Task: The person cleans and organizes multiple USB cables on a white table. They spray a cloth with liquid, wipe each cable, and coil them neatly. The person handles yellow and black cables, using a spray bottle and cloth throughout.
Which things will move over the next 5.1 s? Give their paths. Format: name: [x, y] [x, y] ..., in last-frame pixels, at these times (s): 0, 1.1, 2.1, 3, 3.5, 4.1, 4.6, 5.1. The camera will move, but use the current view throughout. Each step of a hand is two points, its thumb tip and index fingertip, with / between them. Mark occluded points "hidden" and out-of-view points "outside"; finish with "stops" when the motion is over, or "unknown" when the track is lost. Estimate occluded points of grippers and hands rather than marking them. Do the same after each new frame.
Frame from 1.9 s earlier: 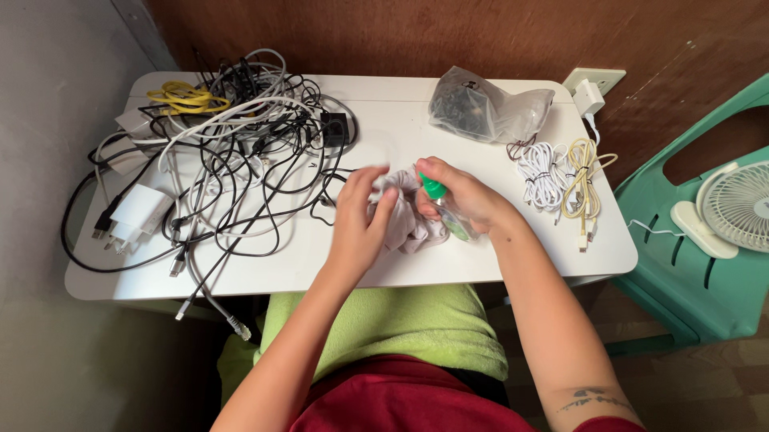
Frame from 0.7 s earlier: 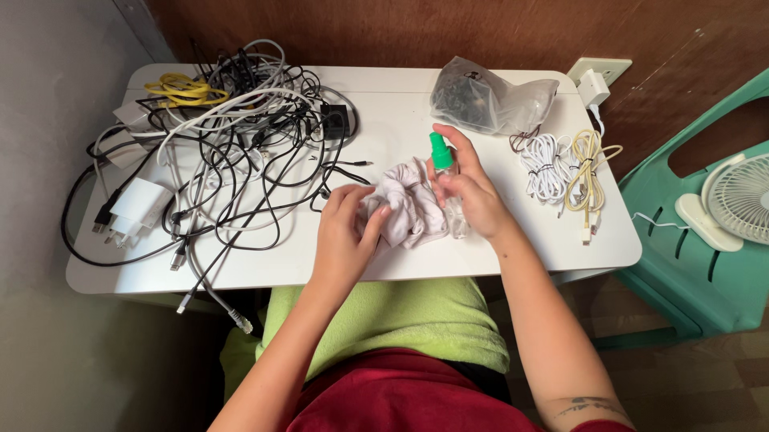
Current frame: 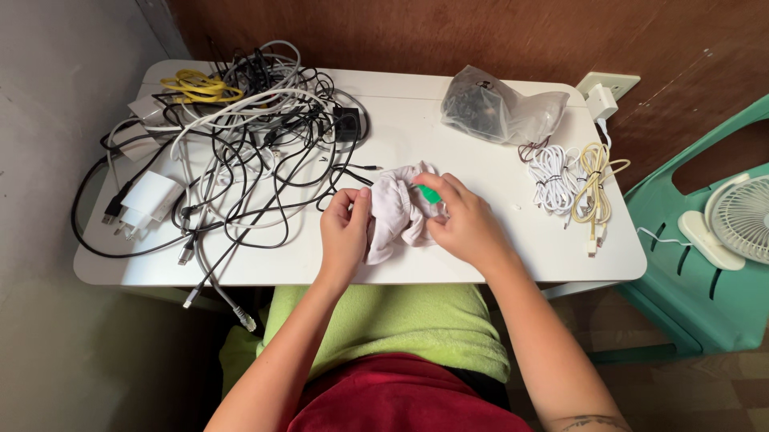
clear spray bottle with green nozzle: [435, 204] [424, 202] [438, 183] [461, 145] stops
pale pink cloth: [395, 210] [392, 214] [401, 207] [406, 199] [385, 216] [404, 221] [412, 216] [419, 219]
short black USB cable: [336, 184] [336, 184] [336, 184] [336, 184] [336, 184] [325, 196] [332, 198] [361, 193]
left hand: [365, 192]/[370, 204] [367, 191]/[371, 200] [372, 195]/[373, 202] [374, 201]/[365, 191] [317, 212]/[302, 221] [314, 200]/[317, 204] [353, 217]/[356, 208] [393, 253]/[400, 230]
right hand: [433, 218]/[416, 177] [420, 214]/[409, 165] [419, 168]/[434, 162] [473, 142]/[501, 123] [401, 194]/[408, 197] [448, 177]/[439, 175] [450, 196]/[437, 162] [429, 212]/[426, 182]

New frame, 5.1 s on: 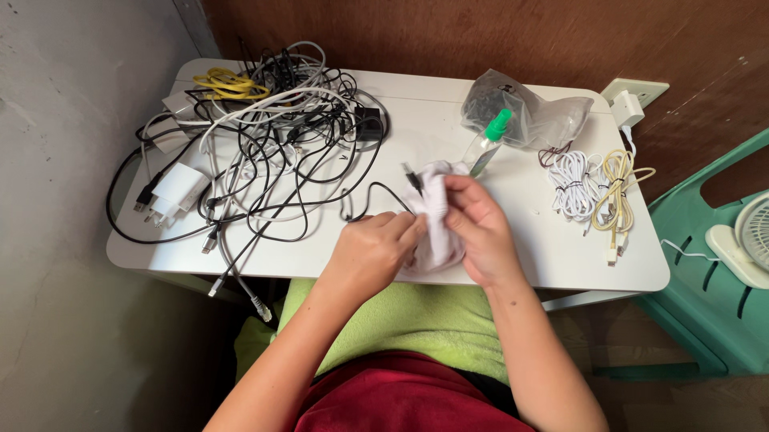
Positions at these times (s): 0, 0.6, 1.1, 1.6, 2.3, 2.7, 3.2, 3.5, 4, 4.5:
pale pink cloth: [434, 218] [420, 230] [409, 236] [433, 220] [429, 219] [434, 212] [439, 209] [442, 210] [441, 192] [424, 229]
short black USB cable: [379, 190] [410, 216] [387, 222] [422, 225] [407, 189] [410, 209] [416, 220] [402, 217] [388, 212] [409, 193]
left hand: [407, 250]/[415, 228] [405, 193]/[398, 176] [387, 165]/[390, 171] [383, 166]/[388, 168] [419, 199]/[424, 199] [411, 195]/[415, 196] [391, 196]/[397, 191] [398, 196]/[404, 189] [434, 223]/[442, 212] [406, 194]/[408, 188]
right hand: [444, 212]/[442, 182] [441, 192]/[432, 178] [427, 209]/[420, 193] [465, 190]/[438, 174] [433, 196]/[439, 185] [441, 193]/[449, 181] [482, 179]/[457, 164] [482, 192]/[472, 158] [471, 210]/[452, 158] [426, 206]/[423, 178]

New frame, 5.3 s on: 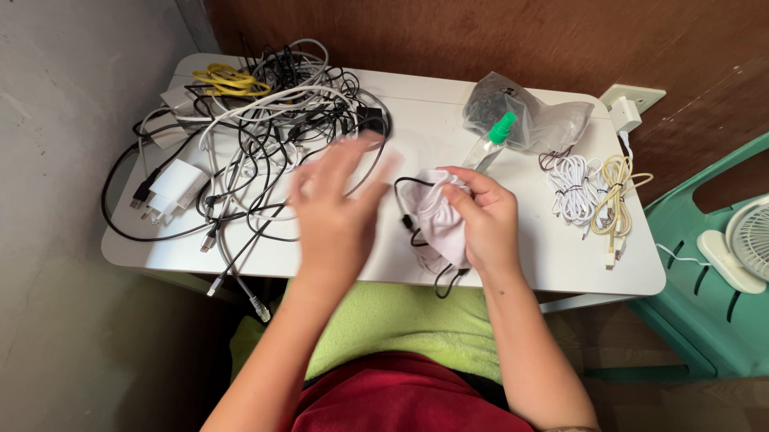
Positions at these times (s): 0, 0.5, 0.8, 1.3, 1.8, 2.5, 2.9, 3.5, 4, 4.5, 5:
pale pink cloth: [437, 218] [438, 224] [448, 217] [442, 227] [459, 191] [451, 204] [424, 215] [441, 182] [431, 190] [416, 195] [471, 176]
short black USB cable: [415, 222] [412, 190] [381, 173] [421, 201] [380, 201] [358, 185] [407, 156] [435, 194] [425, 192] [413, 205] [412, 202]
left hand: [378, 189]/[384, 161] [388, 183]/[387, 185] [309, 159]/[306, 163] [415, 213]/[418, 194] [346, 199]/[353, 191] [315, 173]/[321, 161] [409, 212]/[410, 193] [414, 235]/[411, 227] [412, 211]/[414, 207] [421, 217]/[422, 215] [396, 218]/[393, 217]
right hand: [447, 190]/[444, 171] [445, 201]/[439, 185] [476, 198]/[471, 182] [449, 205]/[441, 190] [510, 177]/[494, 149] [453, 178]/[433, 156] [431, 194]/[420, 175] [466, 142]/[451, 139] [452, 149]/[440, 147] [441, 186]/[433, 170] [505, 127]/[485, 112]

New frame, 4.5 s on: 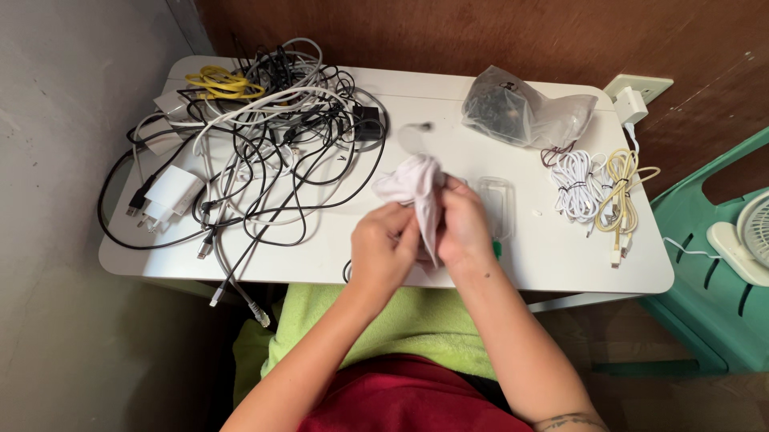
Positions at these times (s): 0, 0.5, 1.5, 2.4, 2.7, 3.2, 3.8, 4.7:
pale pink cloth: [415, 196] [470, 175] [447, 205] [437, 193] [456, 194] [423, 199] [413, 223] [399, 246]
short black USB cable: [411, 206] [409, 204] [412, 158] [426, 233] [425, 196] [408, 256] [363, 169] [369, 173]
left hand: [418, 220]/[420, 218] [393, 221]/[390, 220] [410, 172]/[407, 171] [434, 216]/[431, 216] [418, 205]/[421, 204] [416, 208]/[408, 207] [282, 126]/[295, 145] [323, 127]/[334, 124]
right hand: [439, 186]/[431, 170] [504, 125]/[483, 109] [469, 168]/[445, 154] [465, 167]/[456, 156] [471, 154]/[465, 144] [425, 171]/[415, 166] [414, 193]/[403, 195] [412, 215]/[399, 207]

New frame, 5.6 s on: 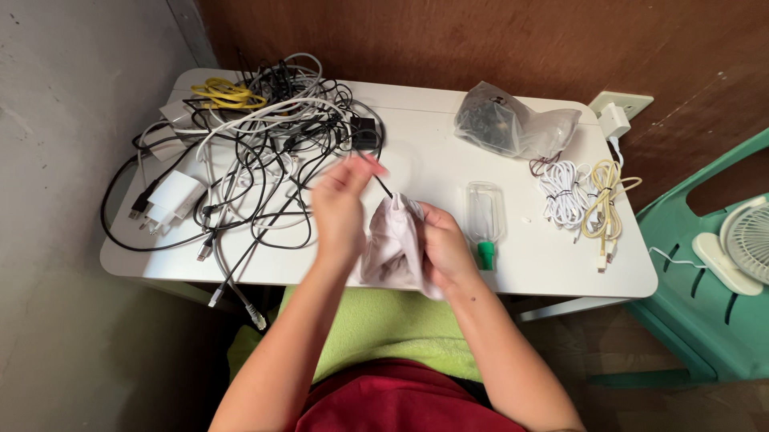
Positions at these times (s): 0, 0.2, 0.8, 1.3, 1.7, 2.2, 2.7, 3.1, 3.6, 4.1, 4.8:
pale pink cloth: [394, 246] [394, 251] [426, 223] [422, 199] stops
short black USB cable: [381, 184] [355, 170] [300, 140] [397, 162] [445, 174] [358, 166] [360, 238] [410, 240] [392, 231] [370, 193] [379, 206]
left hand: [367, 163]/[376, 168] [298, 117]/[304, 113] [268, 112]/[285, 108] [382, 189]/[392, 169] [388, 235]/[396, 217] [308, 169]/[324, 163] [323, 168]/[336, 155] [391, 211]/[379, 160] [375, 198]/[383, 196] [360, 210]/[332, 171] [392, 211]/[380, 212]
right hand: [410, 219]/[399, 209] [411, 224]/[399, 214] [440, 179]/[445, 188] [419, 169]/[411, 159] [522, 125]/[505, 124] [407, 214]/[395, 219] [380, 223]/[377, 204] [387, 216]/[380, 187] [402, 198]/[405, 172] [418, 198]/[414, 209] [395, 210]/[402, 210]

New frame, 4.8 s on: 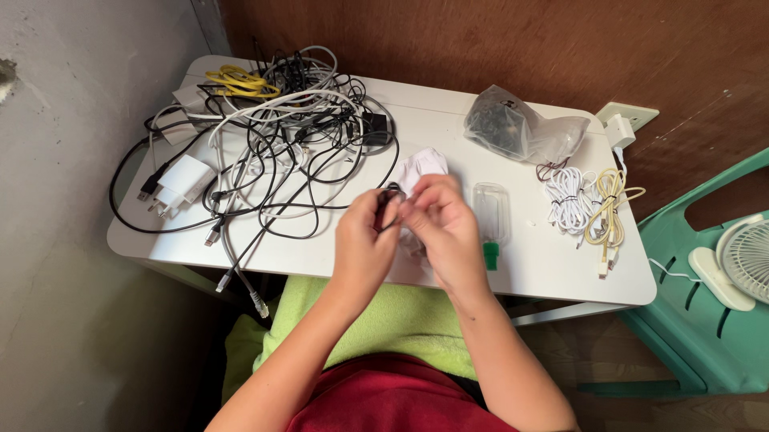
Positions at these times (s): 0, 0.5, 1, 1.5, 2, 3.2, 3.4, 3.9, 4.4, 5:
short black USB cable: [390, 200] [346, 217] [403, 218] [422, 216] [482, 204] [495, 140] [496, 142] [497, 142] [493, 139] [467, 131]
thin black twist tie: hidden hidden hidden hidden hidden [573, 127] [579, 127] [583, 125] [590, 126] [492, 138]
left hand: [403, 206]/[391, 206] [345, 169]/[347, 194] [438, 234]/[393, 216] [437, 235]/[417, 205] [465, 228]/[468, 211] [496, 148]/[495, 151] [497, 150]/[496, 153] [499, 150]/[498, 155] [496, 146]/[493, 153] [485, 130]/[479, 141]
right hand: [407, 205]/[414, 205] [392, 257]/[387, 260] [427, 198]/[425, 202] [428, 212]/[424, 198] [470, 200]/[467, 192] [549, 155]/[552, 153] [560, 156]/[562, 152] [567, 152]/[563, 148] [592, 132]/[594, 121] [497, 135]/[497, 122]

